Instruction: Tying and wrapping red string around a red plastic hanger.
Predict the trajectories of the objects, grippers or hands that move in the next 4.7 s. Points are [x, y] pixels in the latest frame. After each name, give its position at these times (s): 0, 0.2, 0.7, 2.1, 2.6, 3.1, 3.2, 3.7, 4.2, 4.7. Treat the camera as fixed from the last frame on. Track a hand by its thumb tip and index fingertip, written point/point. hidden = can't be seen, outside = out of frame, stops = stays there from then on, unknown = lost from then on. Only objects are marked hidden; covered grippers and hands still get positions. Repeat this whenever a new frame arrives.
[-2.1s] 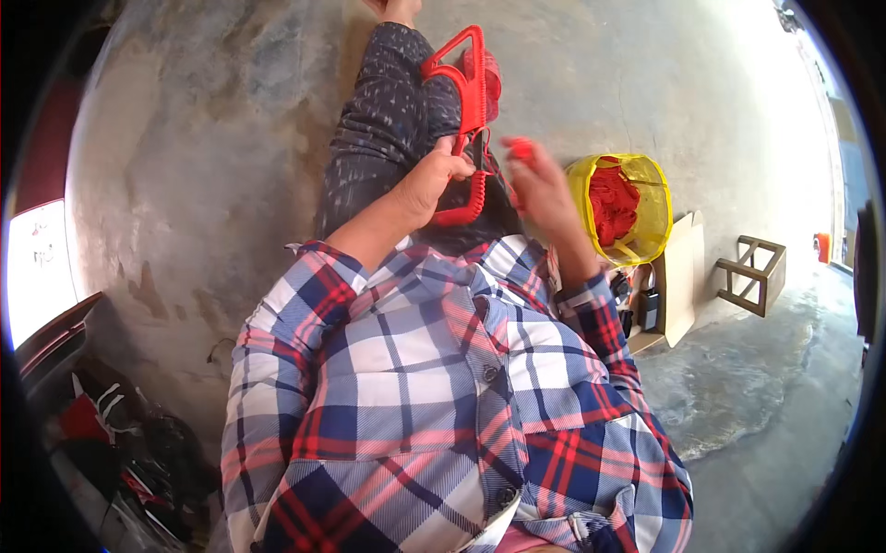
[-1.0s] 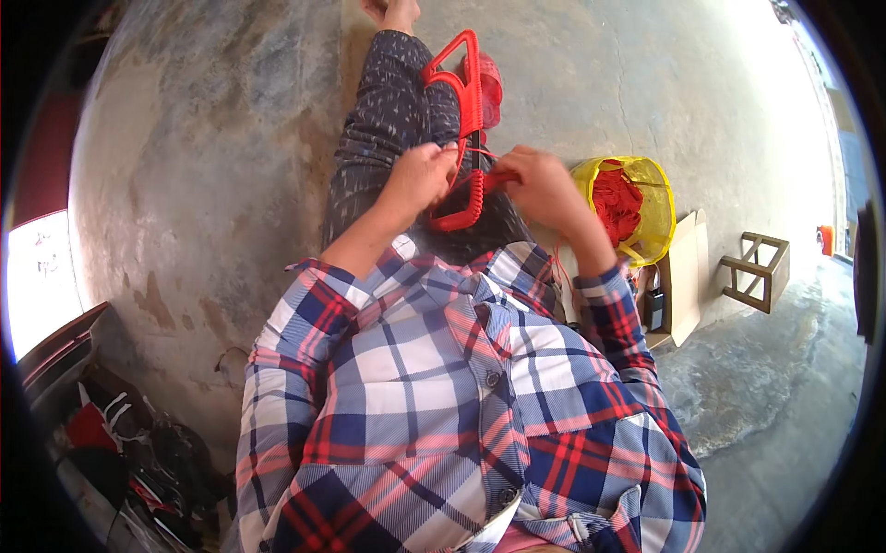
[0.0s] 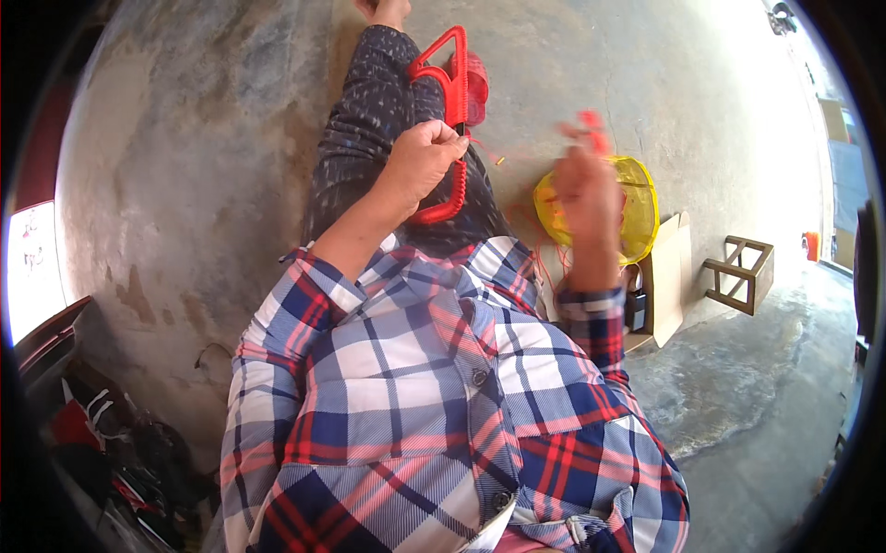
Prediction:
red plastic hanger: [457, 116] [457, 116] [457, 117] [455, 115] [455, 115] [458, 118] [457, 116] [460, 119] [453, 117] [460, 97]
bundle of red string: [594, 137] [501, 147] [502, 153] [468, 159] [487, 151] [676, 214] [635, 174] [518, 168] [485, 166] [563, 138]
left hand: [464, 140]/[462, 146] [456, 142]/[456, 141] [444, 144]/[451, 129] [443, 157]/[440, 156] [443, 161]/[440, 152] [451, 159]/[463, 137] [448, 161]/[461, 136] [454, 157]/[463, 139] [436, 140]/[435, 148] [469, 113]/[475, 125]
right hand: [585, 139]/[571, 132] [490, 149]/[480, 153] [492, 157]/[487, 170] [485, 150]/[485, 134] [480, 152]/[472, 145] [688, 191]/[686, 178] [620, 163]/[613, 150] [502, 185]/[502, 174] [488, 171]/[479, 152] [572, 128]/[549, 113]

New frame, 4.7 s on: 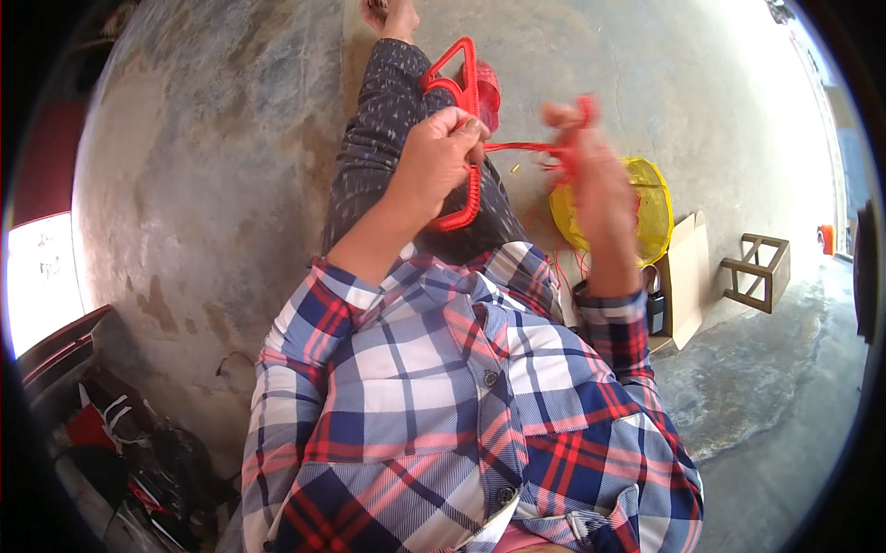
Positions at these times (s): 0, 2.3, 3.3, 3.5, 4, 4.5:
red plastic hanger: [469, 106] [467, 126] [470, 126] [466, 109] [466, 119] [467, 123]
bundle of red string: [570, 142] [551, 159] [552, 154] [562, 140] [469, 150] [693, 146]
left hand: [479, 122]/[485, 134] [442, 145]/[437, 125] [470, 162]/[476, 146] [487, 154]/[484, 137] [452, 126]/[454, 137] [475, 144]/[472, 149]
right hand: [578, 132]/[556, 119] [576, 152]/[574, 160] [529, 169]/[533, 157] [552, 161]/[546, 145] [482, 163]/[482, 146] [712, 140]/[701, 146]

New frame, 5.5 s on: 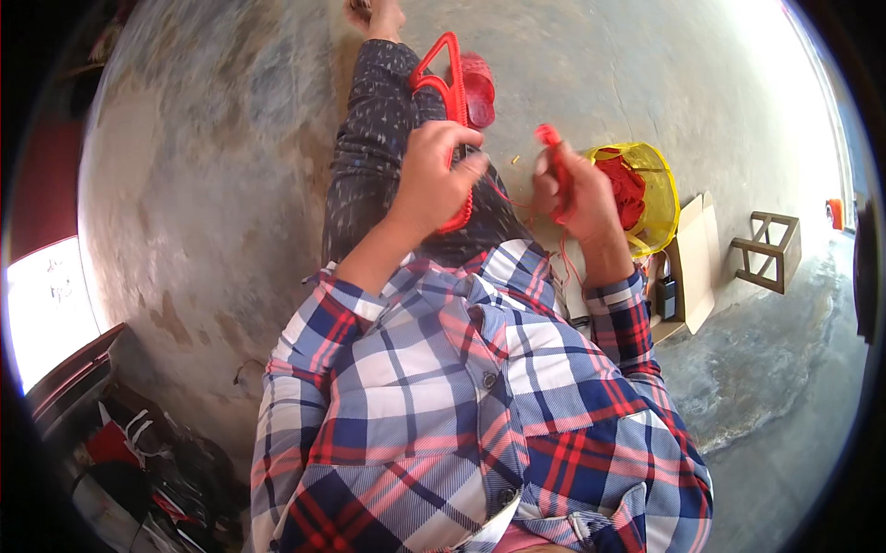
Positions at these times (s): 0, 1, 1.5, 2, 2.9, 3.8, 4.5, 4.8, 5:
red plastic hanger: [457, 113] [456, 122] [464, 124] [462, 128] [466, 130] [461, 123] [455, 121] [460, 126] [461, 126]
bundle of red string: [555, 159] [481, 164] [718, 223] [514, 152] [800, 268] [444, 153] [676, 130] [518, 142] [644, 126]
left hand: [476, 159]/[474, 132] [449, 173]/[441, 168] [463, 153]/[470, 144] [459, 172]/[469, 142] [470, 162]/[474, 147] [430, 130]/[436, 145] [448, 129]/[451, 139] [458, 142]/[461, 150] [446, 136]/[451, 135]
right hand: [562, 144]/[542, 166] [474, 172]/[467, 170] [739, 203]/[731, 205] [499, 159]/[490, 156] [785, 293]/[757, 299] [479, 166]/[481, 151] [674, 135]/[669, 105] [500, 156]/[487, 152] [628, 136]/[626, 146]

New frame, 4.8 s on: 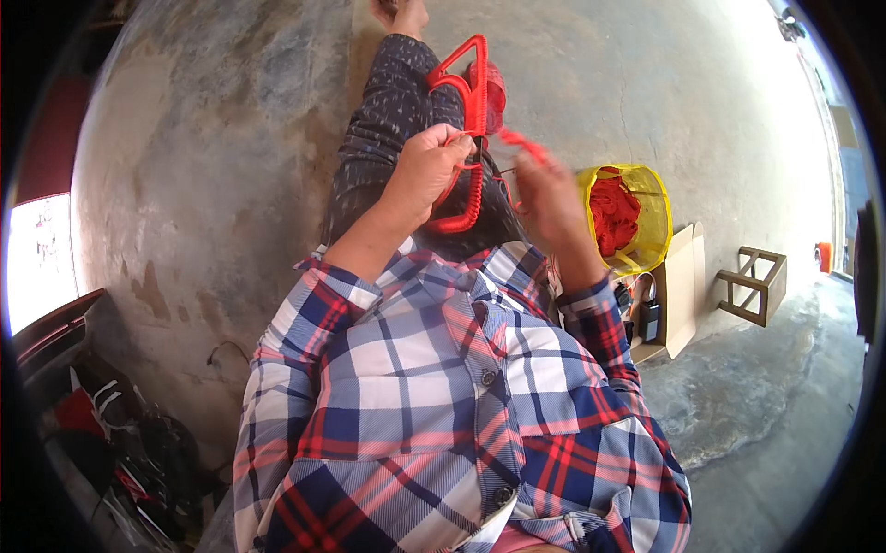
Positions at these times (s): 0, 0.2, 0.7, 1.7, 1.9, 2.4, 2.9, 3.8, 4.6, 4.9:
red plastic hanger: [475, 124] [474, 126] [473, 123] [475, 126] [473, 126] [478, 129] [478, 128] [477, 98] [473, 119] [474, 125]
bundle of red string: [527, 148] [652, 145] [630, 171] [527, 155] [675, 218] [563, 169] [556, 160] [502, 148] [501, 157] [611, 141]
left hand: [470, 140]/[472, 148] [458, 133]/[462, 133] [466, 144]/[458, 132] [454, 146]/[455, 127] [465, 155]/[473, 146] [469, 162]/[479, 153] [472, 158]/[478, 150] [489, 110]/[493, 120] [476, 134]/[474, 143] [461, 128]/[463, 126]
right hand: [508, 159]/[495, 154] [636, 152]/[632, 161] [626, 179]/[610, 182] [552, 152]/[540, 148] [707, 200]/[700, 205] [550, 167]/[541, 168] [529, 180]/[534, 164] [496, 163]/[496, 139] [507, 154]/[498, 154] [600, 144]/[594, 159]

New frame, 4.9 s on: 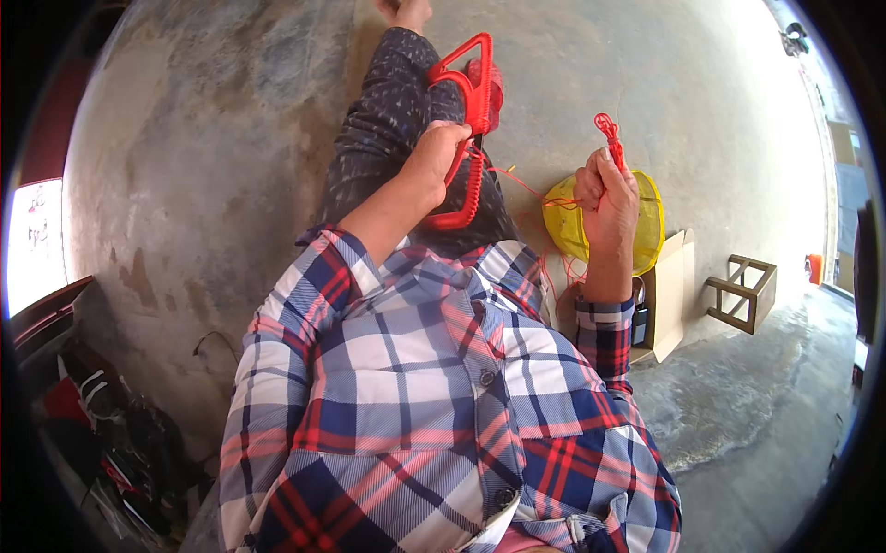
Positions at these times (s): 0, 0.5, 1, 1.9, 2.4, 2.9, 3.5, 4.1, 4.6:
bundle of red string: [613, 147] [597, 146] [596, 168] [489, 149] [690, 225] [530, 161] [618, 171] [485, 160] [519, 129]
left hand: [464, 125]/[467, 123] [463, 130]/[470, 135] [474, 139]/[474, 129] [462, 155]/[463, 150] [467, 148]/[477, 139] [472, 155]/[483, 140] [472, 146]/[475, 134] [468, 141]/[456, 148] [479, 94]/[481, 110]
right hand: [602, 149]/[595, 163] [590, 149]/[587, 169] [600, 177]/[579, 185] [476, 166]/[477, 163] [721, 210]/[715, 216] [525, 157]/[517, 158] [596, 189]/[599, 172] [470, 173]/[475, 158] [522, 140]/[512, 122]

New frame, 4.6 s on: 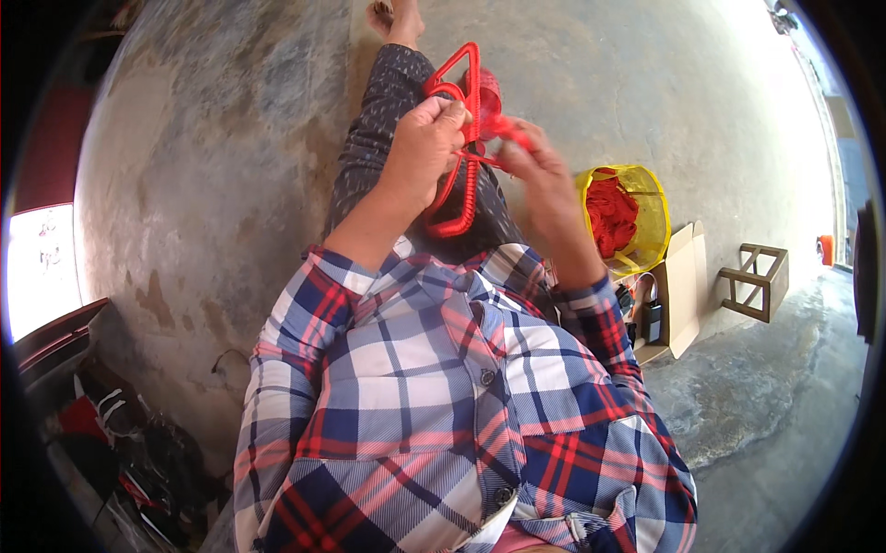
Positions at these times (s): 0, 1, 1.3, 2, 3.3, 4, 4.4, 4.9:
red plastic hanger: [472, 124] [469, 132] [471, 132] [469, 115] [474, 133] [473, 135] [465, 129] [470, 102]
bundle of red string: [507, 133] [544, 130] [530, 135] [540, 161] [662, 190] [560, 156] [504, 170] [486, 142]
left hand: [464, 103]/[468, 118] [459, 156]/[473, 140] [463, 154]/[477, 144] [484, 157]/[482, 139] [468, 159]/[473, 155] [466, 158]/[473, 153] [448, 129]/[446, 135] [478, 109]/[484, 121]
right hand: [510, 144]/[500, 127] [535, 139]/[522, 150] [525, 144]/[523, 159] [552, 163]/[529, 186] [664, 168]/[665, 186] [535, 181]/[544, 168] [516, 174]/[508, 160] [492, 157]/[493, 134]

